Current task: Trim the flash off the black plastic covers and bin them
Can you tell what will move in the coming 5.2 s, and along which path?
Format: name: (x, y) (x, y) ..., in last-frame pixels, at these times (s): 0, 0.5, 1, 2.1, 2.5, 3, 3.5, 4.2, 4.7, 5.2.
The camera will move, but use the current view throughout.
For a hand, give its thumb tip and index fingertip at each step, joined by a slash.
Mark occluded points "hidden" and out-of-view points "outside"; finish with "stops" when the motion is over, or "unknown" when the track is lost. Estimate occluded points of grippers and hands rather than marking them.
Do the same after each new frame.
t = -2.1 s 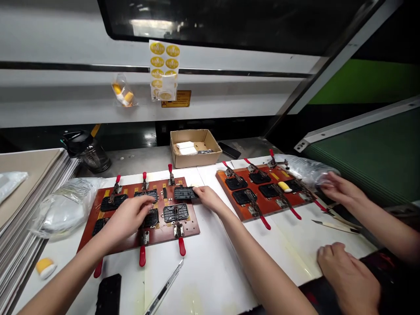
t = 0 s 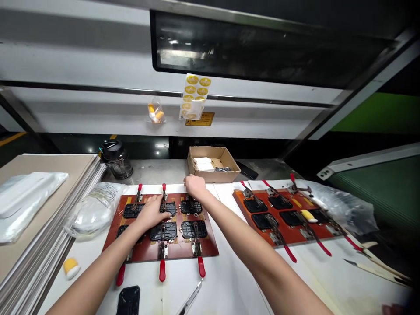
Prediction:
black plastic cover: (168, 208) (168, 208) (164, 209) outside outside outside stops
black plastic cover: hidden hidden hidden (238, 283) (238, 283) (240, 265) (220, 303) (164, 206) stops
left hand: (169, 213)/(164, 196) (166, 215)/(162, 200) (164, 216)/(162, 200) outside outside/(110, 313) unknown
right hand: (179, 184)/(182, 183) (160, 185)/(160, 188) (162, 184)/(161, 181) (204, 230)/(203, 240) (196, 282)/(186, 263) (236, 278)/(240, 261) (226, 310)/(213, 287) (167, 204)/(175, 204) (160, 182)/(164, 186) (155, 184)/(168, 182)

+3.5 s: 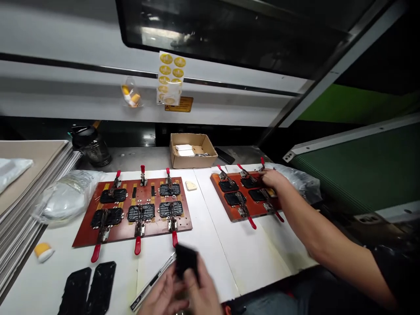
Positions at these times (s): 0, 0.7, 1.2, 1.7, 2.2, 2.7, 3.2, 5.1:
black plastic cover: (186, 262) (143, 190) stops
left hand: (165, 267)/(180, 260) (138, 196)/(140, 184) (139, 198)/(140, 186) (130, 195)/(133, 187) (44, 285)/(61, 273) (115, 197)/(110, 191) (113, 200)/(110, 191) unknown
right hand: (190, 266)/(182, 252) (145, 188)/(155, 188) (139, 167)/(144, 171) (135, 169)/(148, 167) (112, 199)/(117, 203) (122, 213)/(124, 222) (104, 168)/(109, 170) (155, 286)/(156, 279)

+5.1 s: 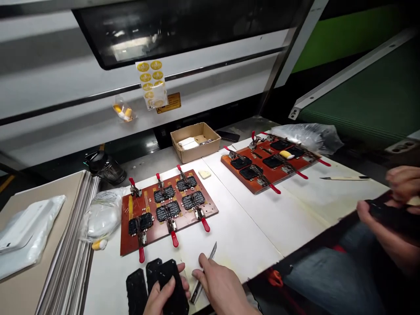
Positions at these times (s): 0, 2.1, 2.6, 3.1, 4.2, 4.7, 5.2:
black plastic cover: hidden hidden hidden outside (189, 313) outside (193, 314)
craft knife: (204, 273) hidden hidden outside outside (218, 288) (222, 278)
right hand: (201, 272)/(200, 266) (319, 80)/(269, 119) outside/(385, 231) outside outside (209, 293)/outside (202, 287)/(201, 290)

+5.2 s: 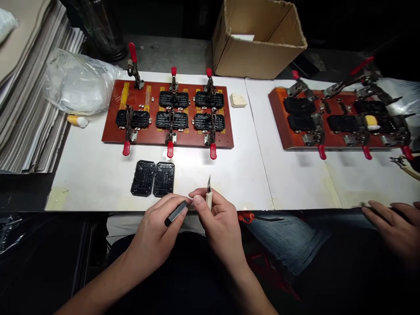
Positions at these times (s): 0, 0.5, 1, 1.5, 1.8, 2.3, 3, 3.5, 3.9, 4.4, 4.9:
black plastic cover: (143, 179) (143, 179) (143, 179) (143, 179) (143, 179) (143, 179) (143, 179) (143, 179) (143, 179) (143, 179) (147, 169)
black plastic cover: (176, 213) (172, 212) (192, 213) (174, 207) (169, 209) (165, 211) (165, 218) (165, 219) (94, 177) (113, 170) (93, 172)
craft knife: (209, 198) (235, 202) (216, 206) (176, 223) (171, 223) (180, 214) (230, 200) (199, 199) (188, 192) (202, 200) (203, 201)
left hand: (187, 209)/(198, 202) (184, 205)/(192, 199) (190, 223)/(195, 197) (182, 204)/(192, 194) (181, 204)/(191, 193) (177, 206)/(186, 199) (177, 215)/(189, 206) (147, 216)/(156, 197) (102, 179)/(85, 161) (121, 181)/(125, 173) (154, 172)/(142, 156)
right hand: (195, 195)/(190, 197) (223, 196)/(222, 201) (192, 203)/(193, 202) (174, 226)/(173, 237) (170, 225)/(170, 236) (179, 214)/(179, 226) (225, 185)/(217, 204) (178, 191)/(174, 195) (178, 189)/(176, 199) (190, 195)/(189, 206) (190, 196)/(189, 206)

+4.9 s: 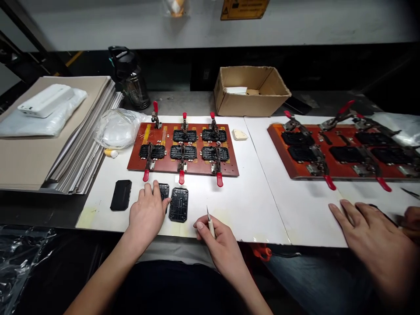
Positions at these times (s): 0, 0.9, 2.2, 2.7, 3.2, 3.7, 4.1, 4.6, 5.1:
black plastic cover: (161, 194) (178, 228) (178, 230) (183, 229) (181, 220) (163, 214) (167, 215) (163, 217) (169, 222)
craft knife: (211, 227) (179, 247) (180, 240) (207, 230) (212, 218) (167, 226) (165, 227) (177, 219) (195, 219)
left hand: (168, 197)/(158, 183) (187, 223)/(197, 211) (181, 233)/(195, 217) (189, 226)/(198, 215) (179, 220)/(178, 209) (168, 215)/(177, 201) (167, 221)/(179, 203) (167, 216)/(176, 204) (172, 222)/(181, 208)
right hand: (199, 221)/(199, 232) (178, 250)/(176, 265) (177, 247)/(167, 253) (193, 224)/(195, 214) (191, 214)/(193, 212) (166, 228)/(168, 241) (162, 231)/(163, 242) (177, 222)/(181, 237) (195, 197)/(194, 210)

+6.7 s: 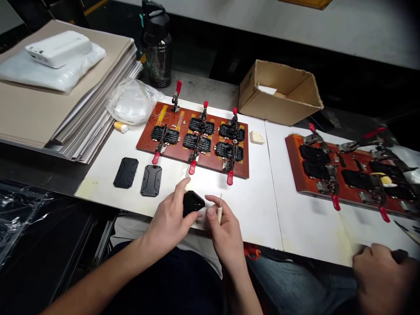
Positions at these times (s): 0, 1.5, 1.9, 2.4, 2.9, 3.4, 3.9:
black plastic cover: (192, 204) (183, 212) (182, 210) (183, 204) (183, 217) (180, 212) (179, 210)
craft knife: (220, 213) (186, 223) (209, 210) (209, 217) (204, 212) (179, 224) (181, 219)
left hand: (196, 211)/(191, 182) (180, 222)/(199, 203) (189, 211)/(198, 202) (188, 197)/(187, 182) (194, 225)/(200, 224) (177, 220)/(196, 201) (178, 215)/(194, 203)
right hand: (209, 208)/(206, 202) (183, 225)/(182, 238) (207, 213)/(211, 233) (194, 209)/(199, 203) (194, 214)/(192, 203) (177, 223)/(173, 230) (181, 220)/(176, 230)

